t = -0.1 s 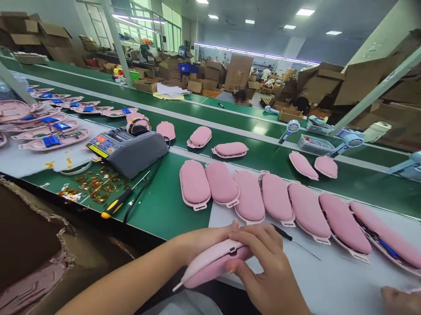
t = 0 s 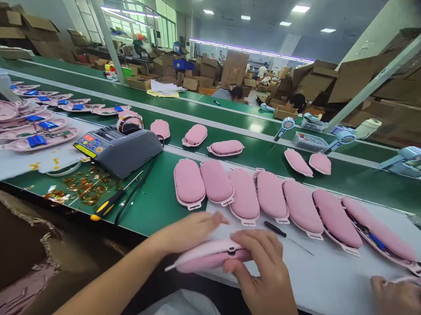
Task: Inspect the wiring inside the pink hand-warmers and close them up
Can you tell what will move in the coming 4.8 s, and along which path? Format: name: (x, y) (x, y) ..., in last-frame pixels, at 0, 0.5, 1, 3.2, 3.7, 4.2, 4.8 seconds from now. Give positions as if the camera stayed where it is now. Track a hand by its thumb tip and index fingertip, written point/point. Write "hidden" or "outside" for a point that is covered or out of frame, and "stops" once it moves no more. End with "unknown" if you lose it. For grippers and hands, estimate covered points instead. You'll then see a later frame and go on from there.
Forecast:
pink hand-warmer: (209, 256) (223, 241) (227, 238) (198, 128) stops
pink hand-warmer: (195, 135) (195, 135) (195, 135) (195, 135) (208, 135) (203, 131) (216, 226)
pink hand-warmer: hidden hidden hidden (272, 149) (280, 154) stops
left hand: (227, 224)/(230, 234) (217, 229)/(226, 222) (216, 222)/(224, 211) unknown
right hand: (227, 259)/(232, 239) (237, 237)/(235, 225) (239, 227)/(238, 213) (263, 130)/(267, 129) (201, 135)/(206, 135) (193, 143)/(208, 131) (233, 231)/(231, 214)

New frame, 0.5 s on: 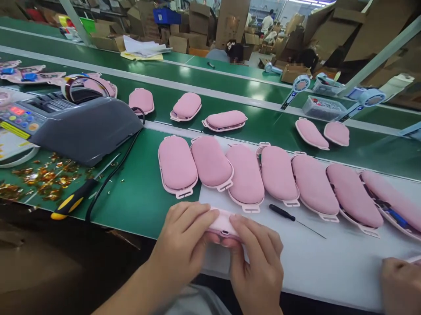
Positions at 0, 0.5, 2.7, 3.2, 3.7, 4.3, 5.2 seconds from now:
pink hand-warmer: (220, 226) (225, 222) (185, 96) stops
pink hand-warmer: (186, 107) (186, 107) (186, 107) (197, 104) (179, 86) (204, 232) (215, 210)
pink hand-warmer: hidden hidden (279, 117) (290, 122) stops
left hand: (209, 224)/(220, 215) (208, 215)/(218, 201) unknown
right hand: (235, 234)/(232, 219) (238, 220)/(237, 203) (269, 92)/(274, 91) (189, 105)/(195, 105) (171, 110)/(193, 93) (230, 225)/(228, 203) (248, 222)/(253, 195)

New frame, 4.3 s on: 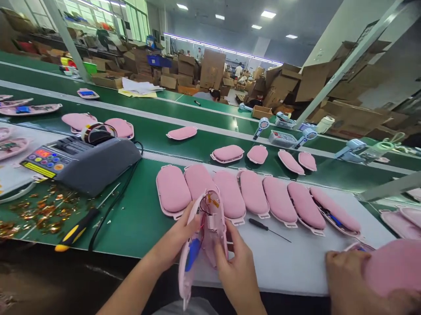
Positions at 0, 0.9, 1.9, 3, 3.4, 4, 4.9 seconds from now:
pink hand-warmer: (203, 238) (211, 222) (213, 223) (217, 232) (220, 231) (222, 234) (215, 236)
left hand: (199, 211)/(208, 197) (189, 188)/(208, 204) (193, 196)/(218, 211) (204, 209)/(211, 201) (212, 211)/(217, 198) (199, 203)/(210, 201) (205, 204)/(214, 194)
right hand: (220, 236)/(217, 219) (232, 232)/(234, 211) (232, 236)/(218, 242) (219, 221)/(215, 227) (217, 223)/(222, 229) (225, 192)/(221, 198) (217, 209)/(210, 204)

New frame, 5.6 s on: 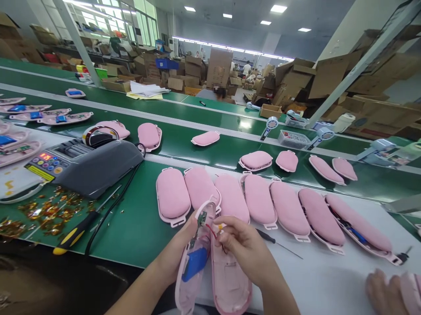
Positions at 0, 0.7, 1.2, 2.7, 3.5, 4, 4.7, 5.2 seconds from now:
pink hand-warmer: (212, 261) (213, 263) (215, 265) (193, 251) (196, 241) (191, 236) (189, 237) (186, 248)
left hand: (200, 217)/(216, 207) (206, 223)/(219, 206) (203, 229)/(218, 207) (178, 228)/(195, 210) (189, 230)/(188, 195) (190, 227)/(186, 198) (191, 218)/(190, 197) (198, 272)/(203, 230)
right hand: (219, 235)/(212, 228) (218, 236)/(215, 241) (223, 240)/(220, 247) (201, 262)/(211, 235) (205, 246)/(210, 217) unknown

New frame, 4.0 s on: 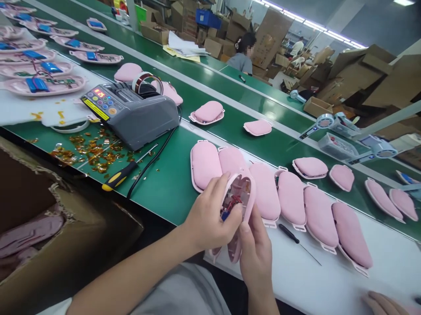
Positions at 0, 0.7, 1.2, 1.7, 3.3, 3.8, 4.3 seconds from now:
pink hand-warmer: (236, 213) (230, 212) (239, 225) (256, 248) (263, 268) (226, 240) (246, 236)
left hand: (235, 204)/(234, 175) (243, 196)/(236, 175) (255, 250)/(263, 213) (264, 272)/(256, 198) (245, 231)/(258, 230) (252, 212)/(249, 232) (230, 231)/(241, 226)

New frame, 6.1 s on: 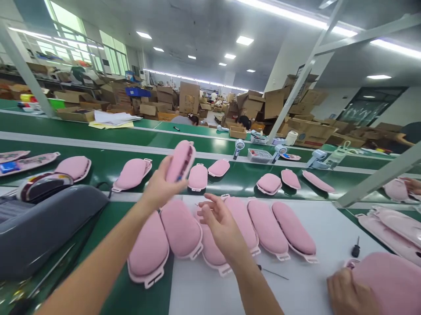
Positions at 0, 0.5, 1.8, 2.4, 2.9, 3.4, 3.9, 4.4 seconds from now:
pink hand-warmer: (180, 164) outside outside outside outside outside outside outside
left hand: (187, 182)/(175, 161) (161, 310)/(200, 291) unknown
right hand: (204, 203)/(202, 197) (216, 313)/(205, 275) outside/(229, 285) outside (192, 302)/outside (205, 287)/(198, 282) (196, 307)/outside (198, 310)/outside

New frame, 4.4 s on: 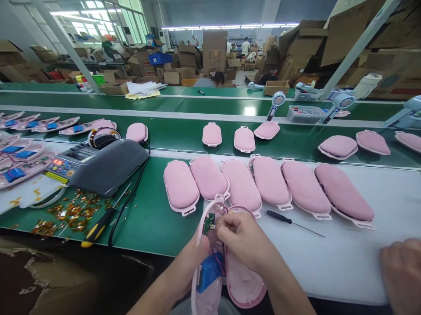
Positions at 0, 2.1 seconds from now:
pink hand-warmer: (225, 258) (228, 266)
right hand: (223, 233)/(228, 240) (231, 235)/(232, 242)

